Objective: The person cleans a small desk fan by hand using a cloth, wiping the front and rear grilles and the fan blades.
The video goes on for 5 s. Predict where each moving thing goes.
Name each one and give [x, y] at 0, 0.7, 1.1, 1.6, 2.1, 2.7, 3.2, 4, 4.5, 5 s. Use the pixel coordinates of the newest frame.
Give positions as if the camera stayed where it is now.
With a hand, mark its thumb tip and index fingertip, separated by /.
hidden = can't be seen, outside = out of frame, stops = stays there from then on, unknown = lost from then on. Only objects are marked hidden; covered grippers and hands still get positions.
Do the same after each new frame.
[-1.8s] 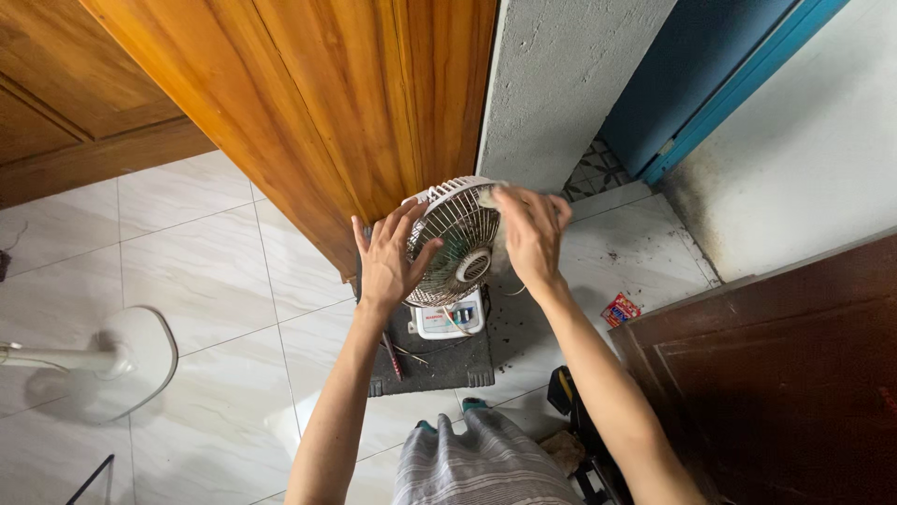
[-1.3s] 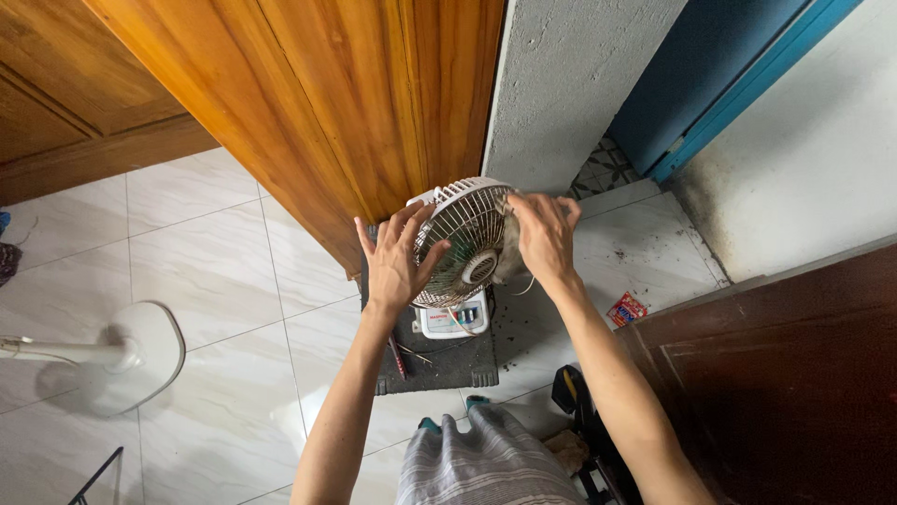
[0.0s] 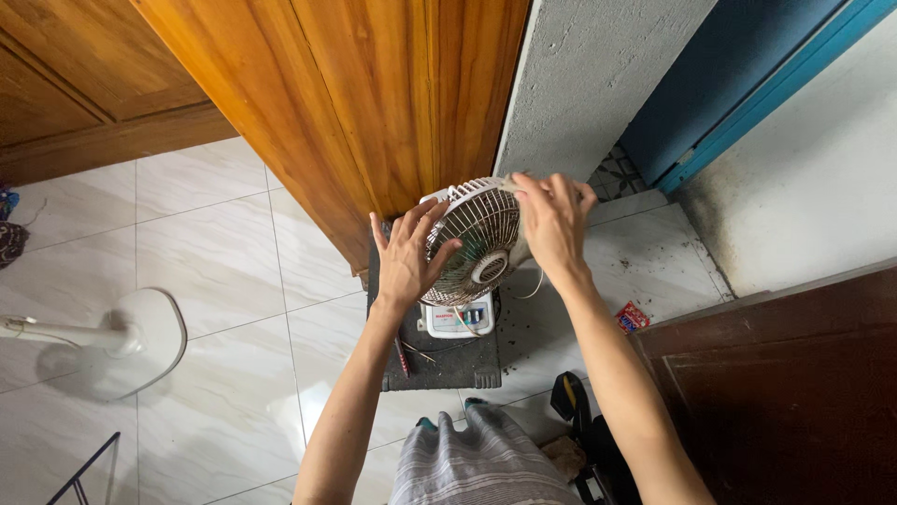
grey-beige cleaning cloth: [520, 244] [519, 255] [513, 294] [519, 224] [521, 240] [527, 225] [523, 239] [535, 214] [519, 258] [520, 288]
right hand: [521, 197]/[520, 182] [520, 209]/[506, 203] [526, 255]/[515, 246] [520, 209]/[519, 195] [505, 259]/[501, 242] [529, 205]/[526, 192] [515, 250]/[513, 240] [537, 218]/[537, 206] [514, 257]/[514, 243] [541, 250]/[543, 243]

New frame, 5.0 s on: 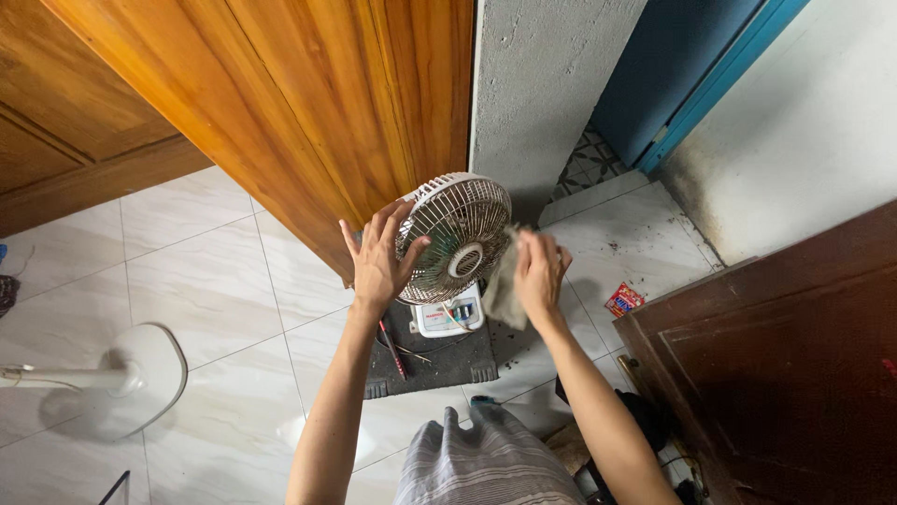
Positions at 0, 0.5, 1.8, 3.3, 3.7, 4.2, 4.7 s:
grey-beige cleaning cloth: [503, 283] [510, 252] [497, 274] [480, 292] [475, 304] [461, 333] [473, 285]
right hand: [520, 243]/[521, 237] [512, 237]/[509, 228] [509, 242]/[510, 237] [491, 260]/[493, 252] [478, 261]/[477, 248] [459, 300]/[450, 284] [471, 272]/[466, 255]

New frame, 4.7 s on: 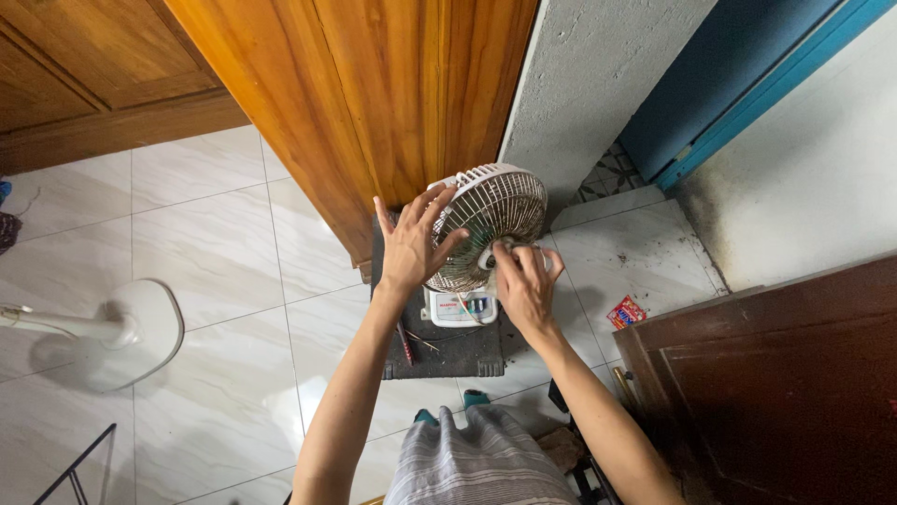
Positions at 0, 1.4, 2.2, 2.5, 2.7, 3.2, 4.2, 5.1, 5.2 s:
grey-beige cleaning cloth: [500, 278] [505, 304] [503, 302] [491, 307] [504, 295] [496, 304] [495, 306] [497, 291] [496, 289]
right hand: [500, 265]/[498, 247] [494, 276]/[497, 265] [497, 268]/[503, 260] [497, 280]/[500, 274] [510, 270]/[513, 262] [508, 259]/[516, 257] [506, 263]/[510, 258] stops

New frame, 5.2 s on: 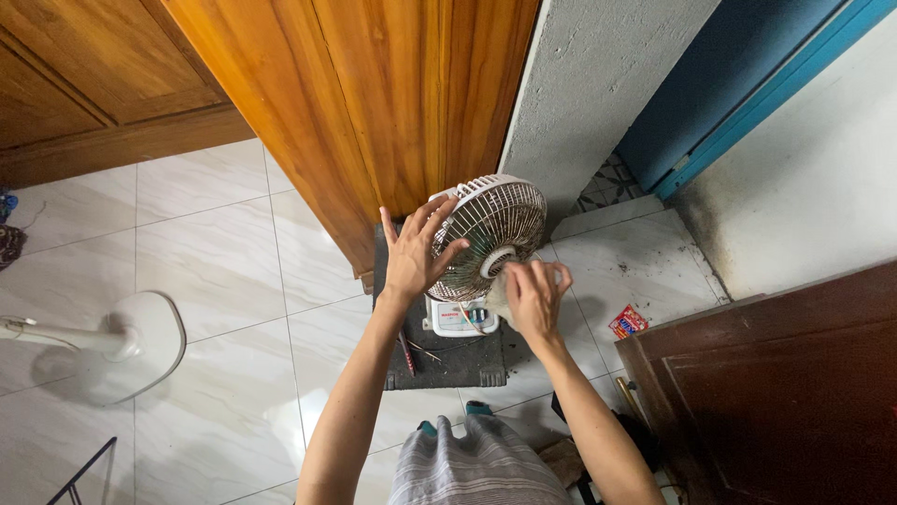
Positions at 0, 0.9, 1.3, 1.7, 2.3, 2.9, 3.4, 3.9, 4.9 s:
grey-beige cleaning cloth: [499, 296] [497, 289] [501, 297] [500, 299] [499, 294] [480, 301] [499, 296] [481, 305] [497, 293]
right hand: [506, 273]/[509, 267] [495, 279]/[496, 275] [508, 274]/[511, 268] [519, 266]/[524, 263] [514, 268]/[518, 263] [497, 280]/[506, 273] [507, 279]/[510, 273] [493, 284]/[490, 273] [489, 278]/[493, 272]

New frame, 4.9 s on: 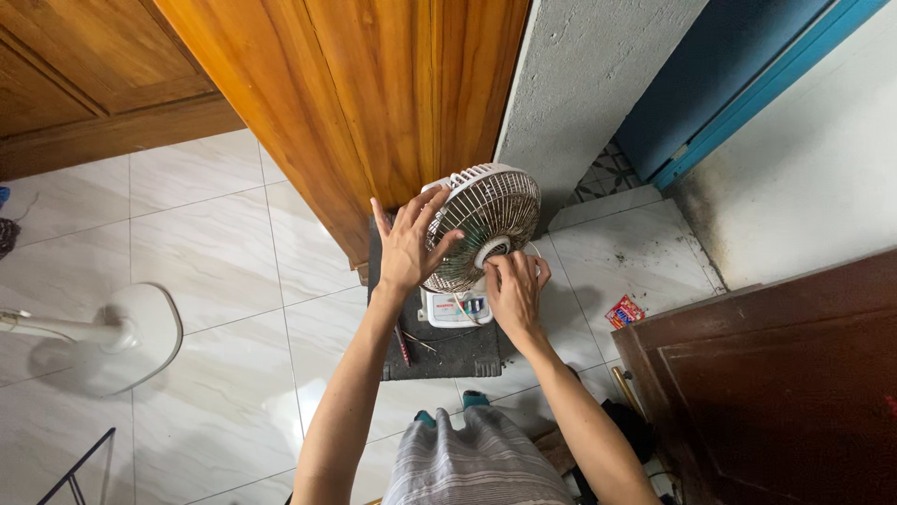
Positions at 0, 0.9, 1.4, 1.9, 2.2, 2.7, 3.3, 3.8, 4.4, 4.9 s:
grey-beige cleaning cloth: [495, 285] [478, 306] [482, 296] [491, 284] [484, 296] [493, 295] [488, 283] [524, 248] [513, 259] [453, 245]
left hand: [462, 234]/[444, 188] [463, 234]/[443, 187] [463, 236]/[444, 188] [463, 237]/[444, 190] [463, 237]/[444, 190] [463, 238]/[445, 190] [463, 237]/[444, 190] [465, 241]/[450, 192] [463, 248]/[446, 193] [419, 261]/[408, 250]
right hand: [488, 269]/[491, 264] [493, 269]/[495, 265] [490, 274]/[493, 270] [507, 244]/[514, 245] [500, 271]/[502, 270] [511, 259]/[517, 257] [491, 262]/[496, 260] [546, 225]/[551, 221] [520, 242]/[524, 230] [451, 258]/[447, 232]

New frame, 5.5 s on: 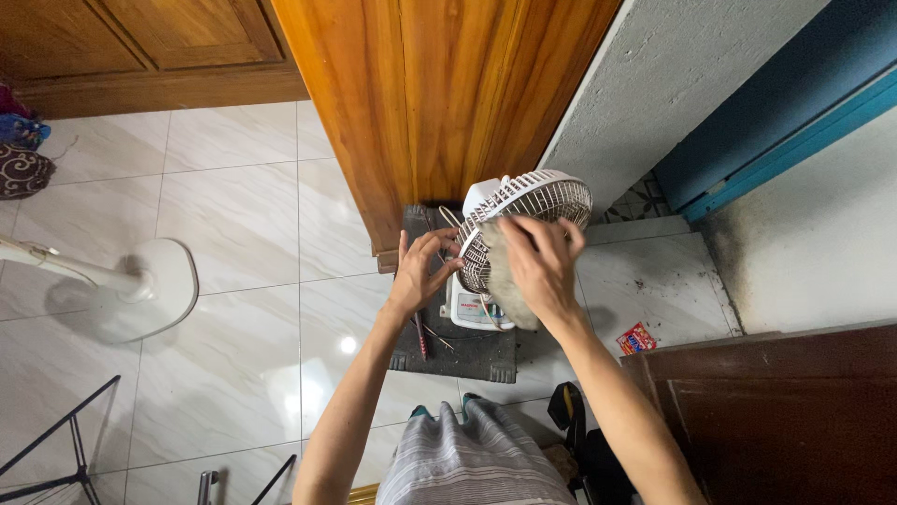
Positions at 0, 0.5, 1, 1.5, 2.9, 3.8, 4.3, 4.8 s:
grey-beige cleaning cloth: [506, 278] [496, 283] [515, 291] [476, 261] [517, 302] [490, 302] [465, 308] [489, 302]
right hand: [507, 242]/[506, 224] [496, 276]/[480, 266] [518, 284]/[509, 270] [472, 278]/[466, 260] [512, 295]/[511, 283] [511, 287]/[512, 273] [472, 285]/[477, 269] [513, 299]/[513, 286]

